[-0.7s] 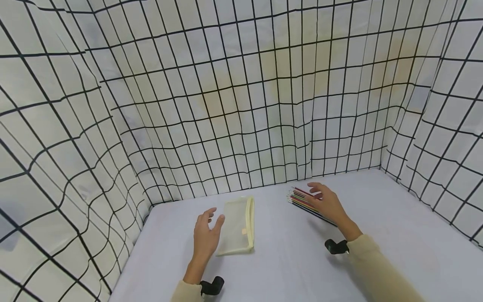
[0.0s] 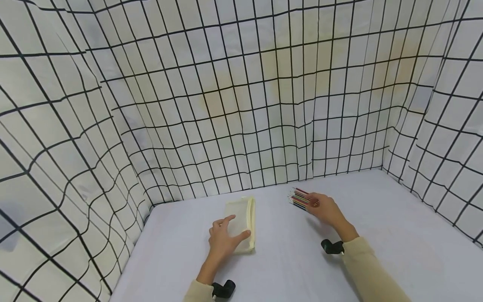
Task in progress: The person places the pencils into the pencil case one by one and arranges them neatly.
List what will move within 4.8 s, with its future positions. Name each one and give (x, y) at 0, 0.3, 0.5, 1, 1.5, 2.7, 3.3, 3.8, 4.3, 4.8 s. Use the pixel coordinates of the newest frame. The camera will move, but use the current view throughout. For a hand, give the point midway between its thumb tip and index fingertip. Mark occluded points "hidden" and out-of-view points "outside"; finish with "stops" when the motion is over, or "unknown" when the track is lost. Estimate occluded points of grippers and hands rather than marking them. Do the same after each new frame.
black pencil: (313, 214) (313, 214) (313, 214) (312, 216) (312, 218) (304, 219) (293, 221) (283, 223) (271, 225) (259, 225)
right hand: (296, 203) (298, 208) (299, 209) (302, 214) (300, 216) (290, 214) (282, 214) (273, 218) (261, 221) (249, 220)

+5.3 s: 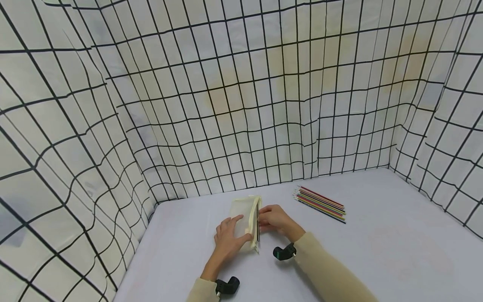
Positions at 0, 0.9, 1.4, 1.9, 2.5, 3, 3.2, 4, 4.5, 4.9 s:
right hand: (248, 215) (247, 216) (263, 211) (287, 206) (301, 207) (305, 209) (306, 209) (307, 210) (302, 207) (298, 206)

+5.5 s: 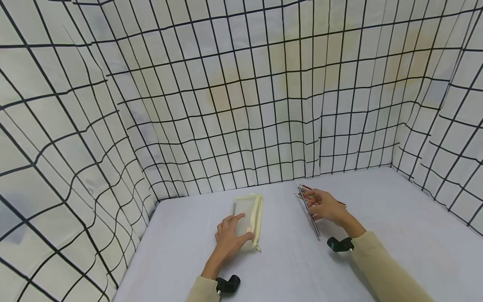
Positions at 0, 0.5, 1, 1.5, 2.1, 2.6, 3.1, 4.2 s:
dark blue pencil: (309, 213) (305, 213) (301, 214) (289, 221) (272, 220) (264, 220) (259, 225) hidden
right hand: (296, 203) (293, 203) (290, 205) (277, 211) (262, 212) (254, 212) (249, 211) (256, 209)

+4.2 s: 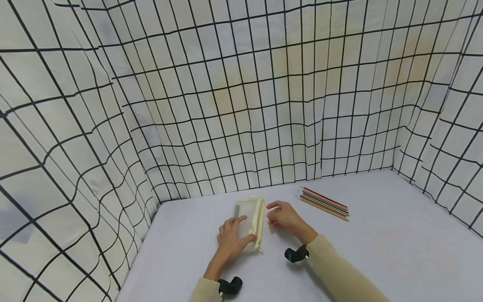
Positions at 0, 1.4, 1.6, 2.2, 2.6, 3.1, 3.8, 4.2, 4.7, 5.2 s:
yellow pencil: (325, 211) (325, 211) (325, 211) (325, 211) (325, 211) (324, 212) (323, 214) (323, 213) (321, 209) (315, 205)
right hand: (258, 211) (305, 197) (308, 200) (311, 205) (312, 206) (311, 207) (311, 210) (310, 208) (306, 202) (303, 200)

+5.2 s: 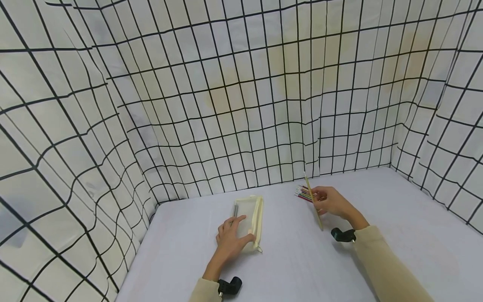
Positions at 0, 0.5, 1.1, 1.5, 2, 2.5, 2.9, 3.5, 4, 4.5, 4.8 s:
yellow pencil: (314, 204) (311, 204) (305, 207) (298, 208) (288, 217) (278, 221) (269, 224) (261, 225) (258, 226) hidden hidden
right hand: (301, 198) (298, 195) (292, 195) (286, 199) (277, 207) (267, 212) (258, 215) (252, 214) (249, 213) (253, 215) (264, 208)

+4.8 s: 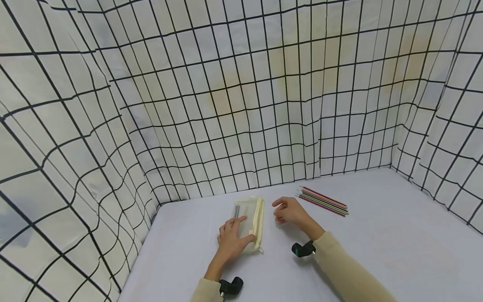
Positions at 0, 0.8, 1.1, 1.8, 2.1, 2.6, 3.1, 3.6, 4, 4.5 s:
red pencil: (322, 206) (322, 206) (322, 206) (322, 206) (322, 206) (321, 209) (321, 211) (319, 210) (316, 207) (312, 204)
right hand: (265, 209) (294, 199) (299, 199) (308, 201) (308, 203) (308, 206) (307, 208) (303, 205) (301, 202) (298, 198)

